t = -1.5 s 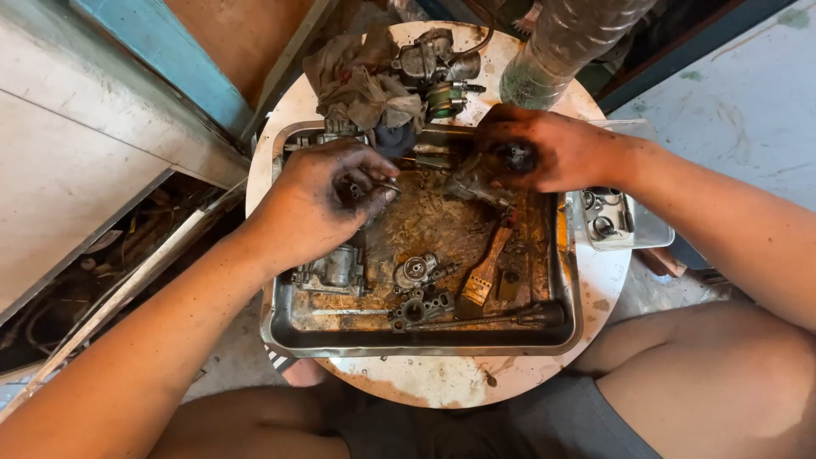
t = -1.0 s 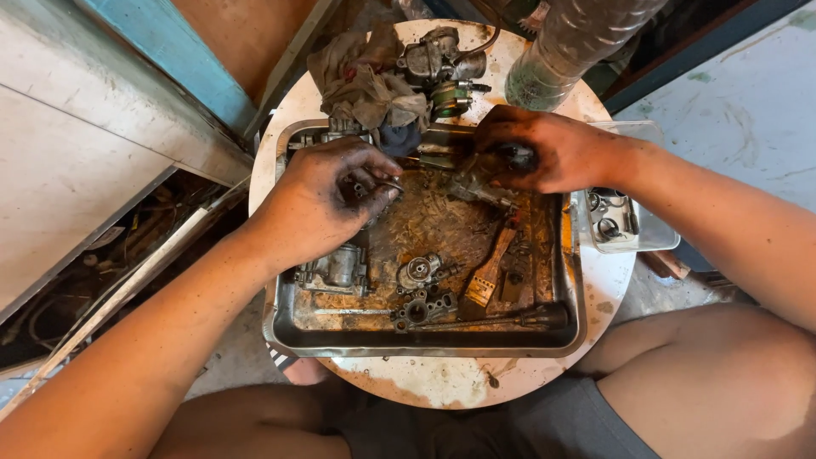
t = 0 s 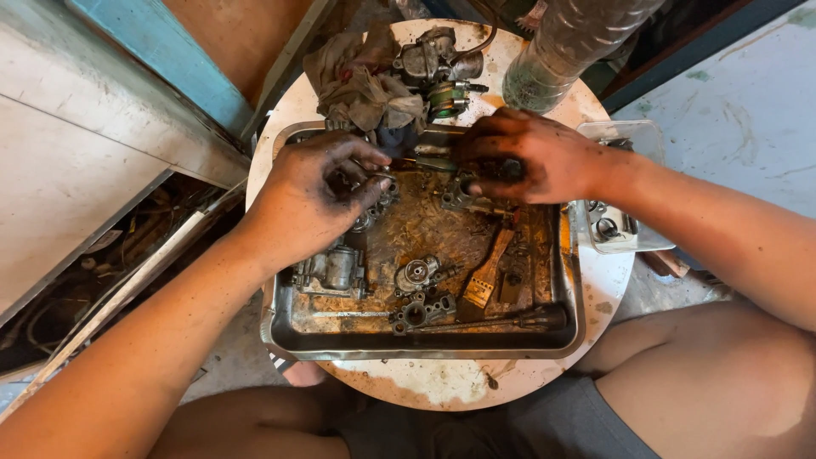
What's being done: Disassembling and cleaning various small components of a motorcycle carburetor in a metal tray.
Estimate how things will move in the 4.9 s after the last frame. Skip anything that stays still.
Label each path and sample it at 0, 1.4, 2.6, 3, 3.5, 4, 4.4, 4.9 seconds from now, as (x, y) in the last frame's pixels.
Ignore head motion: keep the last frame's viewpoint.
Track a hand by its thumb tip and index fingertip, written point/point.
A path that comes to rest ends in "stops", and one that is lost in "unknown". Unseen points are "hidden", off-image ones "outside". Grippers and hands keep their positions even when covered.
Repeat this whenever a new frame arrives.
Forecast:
grimy carburetor body: (474, 191) (486, 174) stops
small round metal cap: (379, 176) (389, 164) (428, 178) hidden hidden hidden hidden (419, 240)
tiny metal screw: hidden (416, 160) (440, 174) hidden hidden hidden (433, 182) (431, 178)
left hand: (376, 186)/(389, 163) (375, 175)/(388, 154) (422, 187)/(425, 179) (385, 166)/(391, 161) (392, 181)/(398, 175) (382, 172)/(388, 167) (403, 179)/(399, 169) (400, 190)/(397, 178)
right hand: (464, 193)/(455, 167) (435, 178)/(426, 166) (447, 185)/(438, 175) (427, 209)/(407, 193) (426, 229)/(420, 232) (425, 205)/(420, 178) (442, 190)/(434, 175) (439, 194)/(432, 175)

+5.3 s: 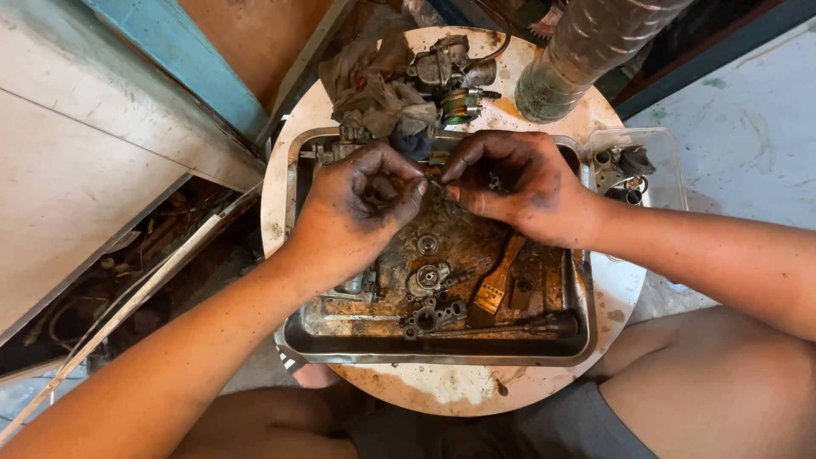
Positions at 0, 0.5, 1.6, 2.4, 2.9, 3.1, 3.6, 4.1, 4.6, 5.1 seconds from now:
small round metal cap: (427, 245) (427, 245) (427, 245) (427, 245) (427, 245) (427, 245) (439, 245) (460, 220) (491, 182) (470, 178)
tiny metal screw: (433, 180) (434, 186) (442, 199) (443, 197) (455, 189) (477, 175) (509, 221) (524, 235) (515, 198) (479, 189)
left hand: (420, 187)/(419, 177) (419, 192)/(423, 183) (435, 207)/(439, 198) (436, 218)/(436, 195) (439, 203)/(438, 187) (418, 213)/(430, 203) (418, 249)/(419, 253) (430, 245)/(447, 234) (476, 208)/(480, 184) (463, 206)/(465, 183)
right hand: (443, 194)/(442, 177) (447, 191)/(444, 175) (449, 203)/(452, 192) (452, 212)/(448, 179) (462, 195)/(463, 183) (476, 188)/(483, 170) (510, 228)/(514, 228) (528, 240)/(530, 243) (519, 206)/(519, 187) (484, 198)/(483, 175)

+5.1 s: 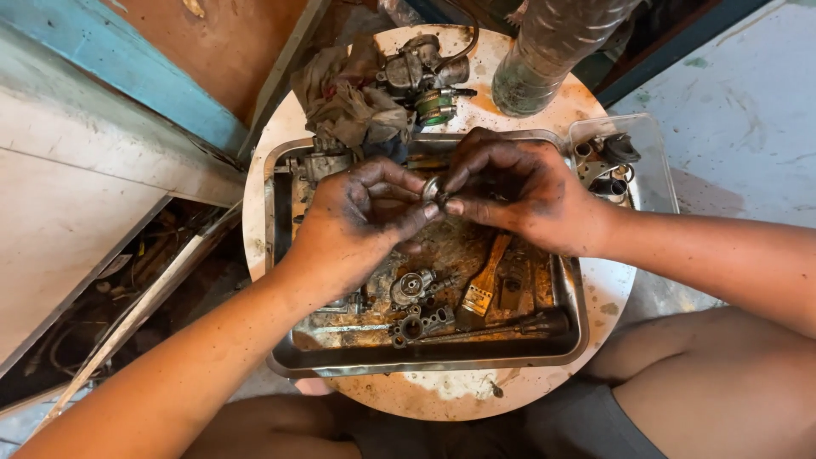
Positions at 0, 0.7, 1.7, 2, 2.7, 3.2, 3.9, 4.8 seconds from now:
small round metal cap: (433, 190) (427, 226) (413, 276) (404, 274) (403, 255) (407, 281) (405, 287) hidden
tiny metal screw: (444, 200) (430, 234) hidden hidden hidden hidden hidden hidden
left hand: (432, 218)/(432, 193) (407, 254)/(418, 234) (386, 270)/(396, 242) (388, 281)/(396, 255) (390, 273)/(400, 254) (393, 290)/(401, 281) (399, 290)/(398, 275) (392, 302)/(396, 279)
right hand: (450, 209)/(446, 187) (438, 245)/(427, 215) (444, 292)/(416, 276) (430, 284)/(415, 271) (423, 258)/(410, 244) (430, 281)/(416, 275) (427, 290)/(422, 281) (434, 291)/(411, 288)

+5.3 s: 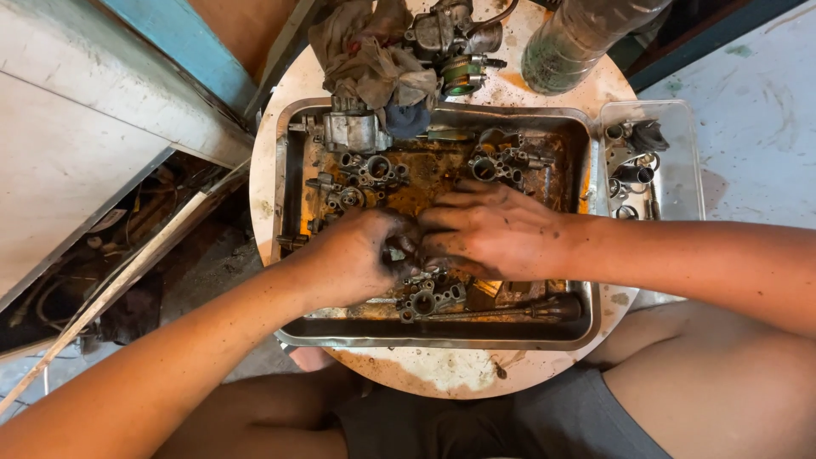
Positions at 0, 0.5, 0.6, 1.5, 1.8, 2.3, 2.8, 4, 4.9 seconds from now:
screwdriver: (534, 309) (534, 309) (534, 309) (534, 309) (534, 309) (534, 309) (534, 309) (534, 309) (580, 289)
left hand: (411, 271)/(415, 248) (419, 269)/(420, 244) (414, 273)/(412, 245) (404, 272)/(410, 245) (401, 269)/(413, 244) (411, 269)/(418, 243) (411, 273)/(414, 248) (400, 274)/(410, 252) (416, 249)/(433, 225)
right hand: (455, 259)/(438, 252) (449, 265)/(435, 252) (447, 269)/(430, 253) (467, 259)/(442, 251) (467, 257)/(445, 251) (475, 261)/(429, 258) (459, 261)/(426, 246) (430, 277)/(437, 241) (605, 322)/(556, 267)

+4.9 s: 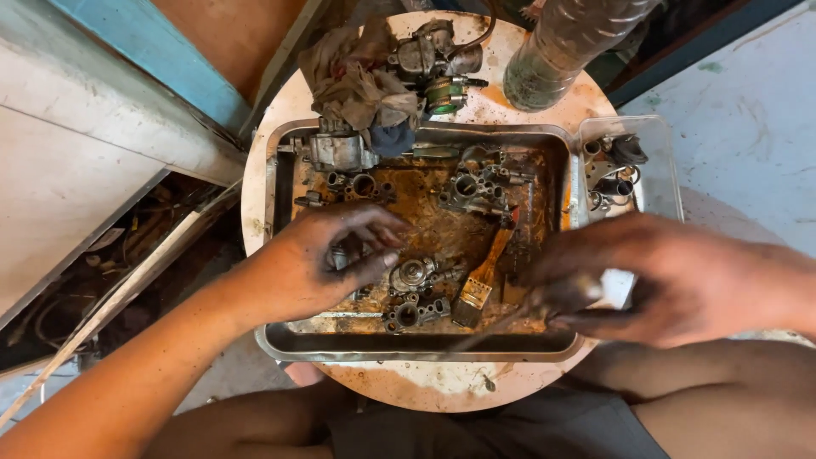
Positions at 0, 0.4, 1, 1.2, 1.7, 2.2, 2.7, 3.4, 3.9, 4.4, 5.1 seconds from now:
screwdriver: (542, 303) (514, 178) (420, 200) (411, 207) (418, 227) (428, 230) (390, 253) (411, 202) (403, 232) (402, 248) (400, 238)
left hand: (390, 267)/(405, 243) (420, 282)/(434, 269) (395, 283)/(417, 261) (395, 285)/(421, 268) (396, 286)/(421, 270) (402, 283)/(420, 266) (408, 269)/(409, 267) (424, 294)/(427, 249) (413, 299)/(431, 267) (412, 299)/(432, 269) (406, 301)/(424, 272)
right hand: (568, 334)/(520, 282) (498, 198)/(513, 164) (393, 237)/(418, 160) (405, 252)/(403, 160) (408, 278)/(396, 182) (419, 275)/(436, 209) (424, 272)/(400, 238) (428, 239)/(429, 177) (422, 276)/(428, 227) (434, 290)/(438, 249) (432, 279)/(453, 248)

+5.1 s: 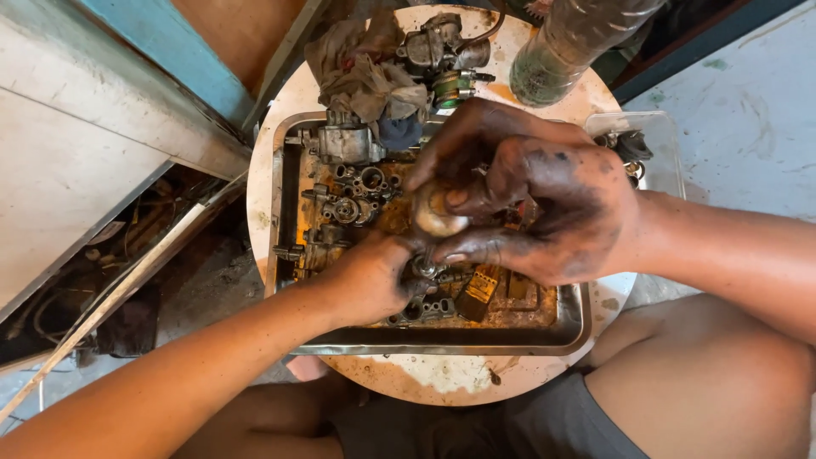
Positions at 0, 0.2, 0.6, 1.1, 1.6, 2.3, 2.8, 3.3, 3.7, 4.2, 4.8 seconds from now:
grey metal carburetor body: (425, 287) (426, 286) (428, 286) (428, 283) (419, 277) (441, 289) (443, 220) (528, 162) (517, 173) (500, 173) (489, 176)
screwdriver: (436, 213) (435, 219) (437, 204) (483, 129) (520, 134) hidden hidden hidden hidden hidden hidden
left hand: (416, 291)/(434, 262) (424, 294)/(440, 260) (431, 291)/(433, 265) (416, 293)/(424, 262) (393, 287)/(418, 248) (417, 254)/(436, 218) (410, 205)/(422, 189) (399, 156)/(454, 193) (432, 177)/(450, 194) (422, 170)/(446, 198) (424, 171)/(445, 210)
right hand: (465, 256)/(485, 226) (456, 244)/(486, 231) (466, 238)/(478, 213) (488, 139)/(530, 69) (534, 127)/(546, 85) (505, 262)/(497, 232) (478, 291)/(491, 161) (495, 196)/(516, 74) (533, 178)/(545, 128) (516, 151)/(485, 156) (488, 164)/(483, 163)

